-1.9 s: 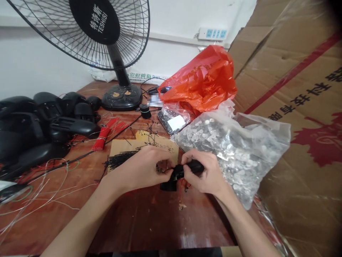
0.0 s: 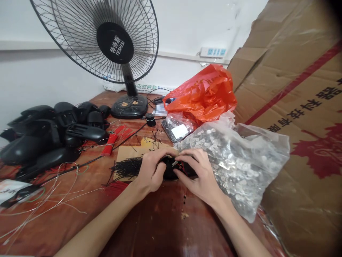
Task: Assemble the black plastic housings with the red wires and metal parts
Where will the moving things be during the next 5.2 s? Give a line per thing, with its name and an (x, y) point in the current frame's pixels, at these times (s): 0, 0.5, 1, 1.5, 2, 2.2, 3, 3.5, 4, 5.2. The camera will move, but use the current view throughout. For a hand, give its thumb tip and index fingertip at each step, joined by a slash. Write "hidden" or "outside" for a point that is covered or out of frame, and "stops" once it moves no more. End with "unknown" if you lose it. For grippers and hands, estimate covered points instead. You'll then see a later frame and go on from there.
left hand: (166, 164)/(179, 158) (166, 166)/(180, 159) (167, 168)/(181, 160) (168, 172)/(181, 159) (167, 172)/(177, 161) (167, 170)/(175, 164) (165, 170)/(174, 165) (167, 169)/(173, 166) (166, 172)/(173, 167) (164, 167)/(169, 164)
right hand: (178, 169)/(177, 160) (181, 170)/(177, 164) (180, 166)/(180, 164) (180, 166)/(177, 162) (181, 166)/(177, 165) (181, 166)/(178, 166) (180, 167)/(180, 166) (179, 168)/(180, 166) (182, 168)/(181, 167) (181, 165)/(178, 162)

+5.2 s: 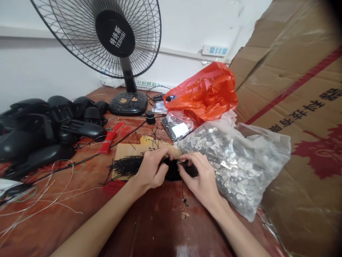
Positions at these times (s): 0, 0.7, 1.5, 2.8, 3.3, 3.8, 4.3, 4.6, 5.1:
right hand: (183, 164)/(180, 161) (187, 160)/(186, 155) (181, 166)/(180, 166) (181, 167)/(181, 164) (181, 167)/(178, 162) (181, 167)/(178, 166) (182, 168)/(179, 170) stops

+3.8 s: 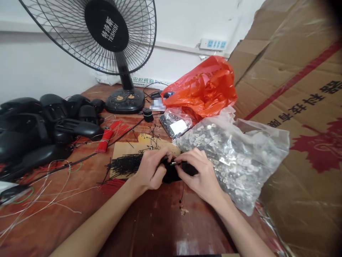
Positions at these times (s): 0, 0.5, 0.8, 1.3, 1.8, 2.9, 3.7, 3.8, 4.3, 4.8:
black plastic housing with red wires: (174, 171) (173, 172) (173, 172) (174, 173) (174, 172) (176, 171) (177, 171) (177, 171) (179, 170) (181, 164)
left hand: (165, 167)/(169, 165) (165, 167)/(169, 165) (166, 169)/(169, 167) (166, 168)/(170, 166) (166, 169)/(171, 166) (166, 171)/(171, 166) (165, 173)/(172, 165) (165, 173)/(173, 165) (165, 177)/(174, 170) (164, 174)/(174, 168)
right hand: (179, 165)/(176, 163) (180, 165)/(177, 168) (180, 165)/(178, 168) (180, 165)/(176, 166) (182, 167)/(180, 168) (183, 166)/(180, 163) (186, 168)/(183, 158) (187, 165)/(183, 158) (190, 156)/(185, 153) (177, 170)/(175, 155)

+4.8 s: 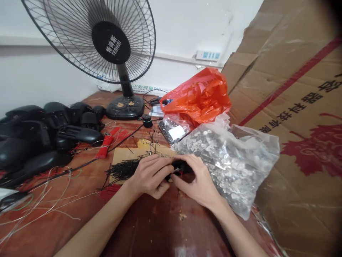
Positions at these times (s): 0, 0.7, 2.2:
black plastic housing with red wires: (178, 168) (160, 143) (104, 127)
left hand: (163, 178)/(173, 172) (139, 146)/(143, 139) (156, 161)/(159, 163)
right hand: (175, 175)/(173, 160) (168, 142)/(167, 140) (161, 122)/(158, 123)

